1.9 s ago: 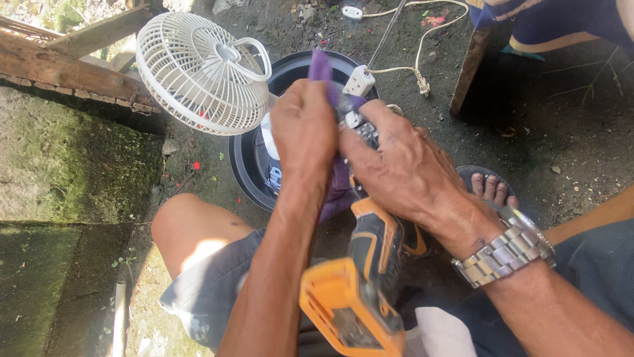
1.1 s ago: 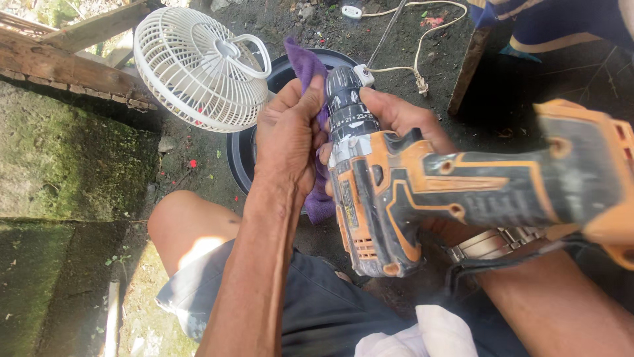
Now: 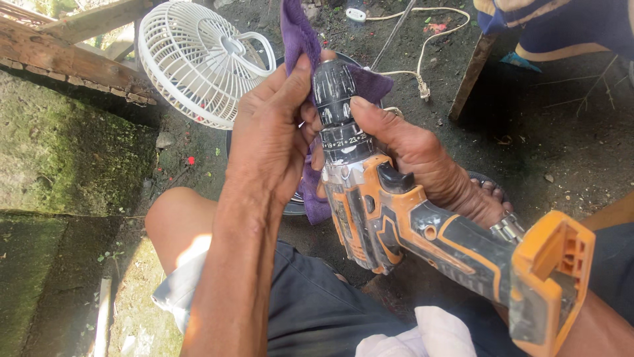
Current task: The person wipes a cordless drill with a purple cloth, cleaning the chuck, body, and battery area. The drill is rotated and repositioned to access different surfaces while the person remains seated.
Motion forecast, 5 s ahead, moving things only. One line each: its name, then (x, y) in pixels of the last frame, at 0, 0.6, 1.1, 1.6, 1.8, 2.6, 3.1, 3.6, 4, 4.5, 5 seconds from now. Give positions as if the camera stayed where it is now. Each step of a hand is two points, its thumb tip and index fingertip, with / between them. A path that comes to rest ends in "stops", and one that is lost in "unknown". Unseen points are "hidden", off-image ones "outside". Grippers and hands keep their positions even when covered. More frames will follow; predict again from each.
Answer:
orange and black cordless drill: (406, 213) (407, 215) (406, 220) (399, 207) (393, 208) (400, 205) (384, 220) (381, 225) (381, 219) (386, 223) (388, 222)
purple cloth: (302, 48) (307, 73) (315, 83) (295, 93) (310, 106) (327, 124) (318, 139) (309, 142) (317, 131) (318, 141) (315, 138)
left hand: (306, 65)/(330, 62) (313, 90)/(316, 96) (318, 99)/(321, 100) (306, 98)/(318, 93) (332, 100)/(335, 116) (342, 122)/(346, 141) (337, 147)/(334, 159) (335, 143)/(335, 155) (343, 138)/(346, 147) (341, 154)/(339, 161) (341, 146)/(340, 156)
right hand: (363, 100)/(323, 125) (372, 104)/(332, 120) (371, 109)/(332, 115) (360, 100)/(339, 134) (349, 119)/(344, 140) (358, 143)/(368, 125) (342, 166)/(347, 153) (336, 168)/(347, 152) (344, 161)/(365, 145) (338, 170)/(349, 161) (344, 169)/(352, 151)

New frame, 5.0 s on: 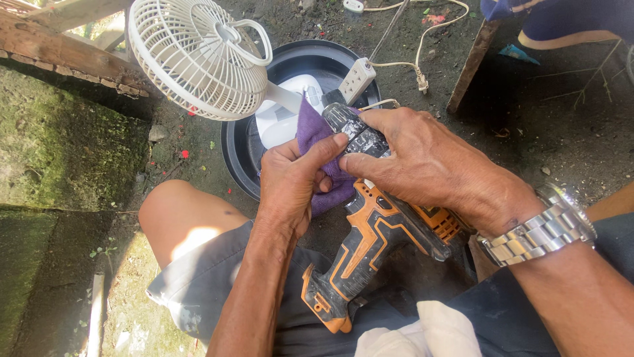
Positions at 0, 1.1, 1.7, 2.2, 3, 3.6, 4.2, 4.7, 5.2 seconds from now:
orange and black cordless drill: (388, 216) (386, 214) (377, 216) (374, 213) (378, 215) (380, 215) (374, 213) (382, 207) (382, 210)
purple cloth: (314, 131) (323, 122) (323, 115) (322, 114) (323, 117) (327, 120) (317, 124) (321, 120) (357, 111)
left hand: (341, 139)/(339, 149) (348, 133)/(347, 143) (345, 127)/(349, 143) (346, 124)/(354, 141) (351, 132)/(351, 139) (350, 132)/(351, 142) (348, 128)/(339, 132) (339, 123)/(344, 132) (354, 133)/(362, 128)
right hand: (344, 162)/(352, 144) (350, 159)/(360, 149) (343, 155)/(370, 144) (348, 153)/(376, 142) (347, 158)/(377, 148) (352, 152)/(382, 143) (348, 154)/(377, 143) (355, 151)/(373, 142) (350, 155)/(377, 133)

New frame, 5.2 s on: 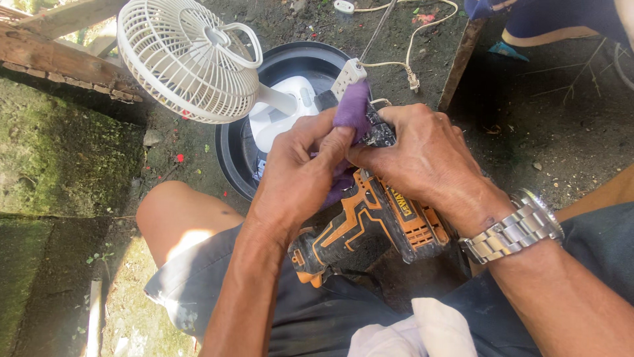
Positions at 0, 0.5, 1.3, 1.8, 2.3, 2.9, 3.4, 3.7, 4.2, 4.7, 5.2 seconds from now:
orange and black cordless drill: (378, 208) (372, 213) (358, 214) (370, 214) (364, 172) (374, 170) (377, 171) (372, 166) (370, 156) (355, 123) (375, 118)
purple cloth: (352, 111) (349, 97) (309, 144) (359, 120) (311, 87) (344, 101) (352, 99) (321, 81) (312, 98) (292, 55) (316, 59)
left hand: (349, 132)/(357, 128) (335, 96)/(343, 77) (289, 135)/(309, 130) (352, 108)/(358, 132) (310, 74)/(323, 95) (334, 103)/(349, 90) (353, 103)/(356, 94) (332, 71)/(337, 69) (306, 76)/(320, 69) (277, 15)/(284, 17) (271, 20)/(298, 36)
right hand: (345, 154)/(372, 133) (340, 158)/(366, 125) (334, 195)/(318, 165) (336, 189)/(336, 167) (338, 157)/(345, 118) (340, 153)/(354, 103) (342, 146)/(349, 101) (338, 151)/(356, 93) (344, 136)/(356, 73) (373, 61)/(361, 70) (421, 37)/(391, 52)

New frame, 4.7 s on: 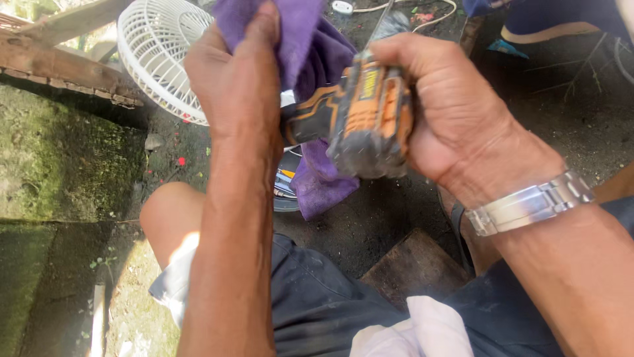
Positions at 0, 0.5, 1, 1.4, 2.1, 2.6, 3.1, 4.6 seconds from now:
orange and black cordless drill: (359, 111) (378, 108) (397, 134) (384, 115) (382, 108) (393, 129) (401, 133) (408, 141)
purple cloth: (295, 42) (320, 44) (386, 74) (344, 49) (335, 96) (326, 93) (295, 79) (337, 107)
left hand: outside/(287, 2) (274, 3)/(301, 20) (382, 82)/(374, 61) (331, 14)/(335, 17) (355, 89)/(362, 81) (330, 93)/(343, 106) (259, 46)/(282, 60) (341, 107)/(340, 104)
right hand: (378, 46)/(366, 57) (427, 23)/(396, 39) (397, 43)/(388, 57) (418, 36)/(400, 56) (395, 50)/(399, 68) (395, 48)/(394, 82) (417, 51)/(408, 77) (409, 71)/(412, 94)

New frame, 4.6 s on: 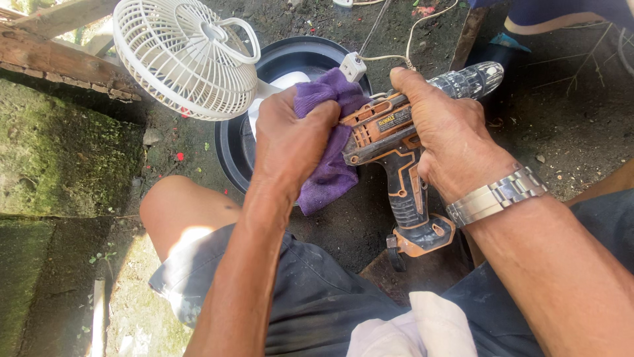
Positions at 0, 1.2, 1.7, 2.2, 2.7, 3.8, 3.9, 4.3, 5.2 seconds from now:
orange and black cordless drill: (401, 139) (388, 148) (384, 153) (384, 146) (394, 137) (392, 128) (392, 128) (411, 119) (396, 117)
purple cloth: (330, 107) (326, 108) (326, 108) (317, 104) (315, 95) (296, 95) (295, 88) (348, 135) (319, 120)
left hand: (333, 107)/(333, 104) (323, 111)/(332, 107) (324, 110)/(332, 109) (314, 92)/(326, 95) (319, 80)/(317, 68) (298, 84)/(307, 79) (284, 58)/(303, 62) (358, 147)/(364, 106) (337, 158)/(337, 128)
right hand: (400, 69)/(404, 92) (412, 82)/(404, 105) (413, 108)/(404, 123) (410, 91)/(404, 106) (422, 52)/(405, 80) (442, 50)/(424, 71) (443, 46)/(422, 70) (440, 37)/(425, 63) (425, 21)/(406, 46)

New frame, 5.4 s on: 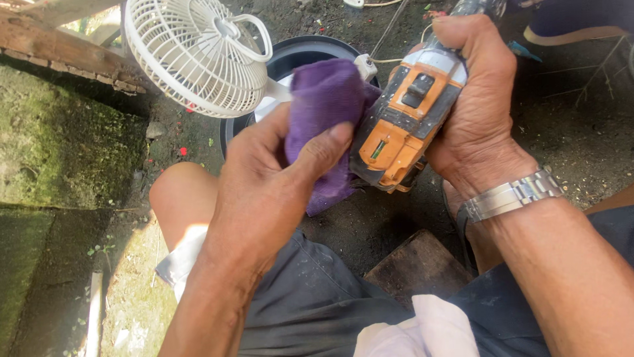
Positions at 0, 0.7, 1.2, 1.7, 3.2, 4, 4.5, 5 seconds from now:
orange and black cordless drill: (411, 114) (413, 122) (407, 145) (394, 151) (397, 151) (403, 129) (422, 115) (431, 106)
purple cloth: (327, 109) (366, 158) (368, 125) (357, 118) (360, 119) (319, 85) (287, 96) (372, 117)
left hand: (341, 138)/(348, 123) (361, 173)/(336, 178) (362, 117)/(354, 128) (346, 116)/(337, 127) (351, 108)/(342, 120) (297, 30)/(302, 56) (246, 64)/(273, 87) (380, 136)/(375, 122)
right hand: (451, 22)/(430, 38) (431, 16)/(397, 56) (410, 22)/(380, 70) (387, 48)/(370, 80) (385, 66)/(358, 92) (416, 26)/(387, 72) (464, 12)/(414, 45) (461, 9)/(414, 49)

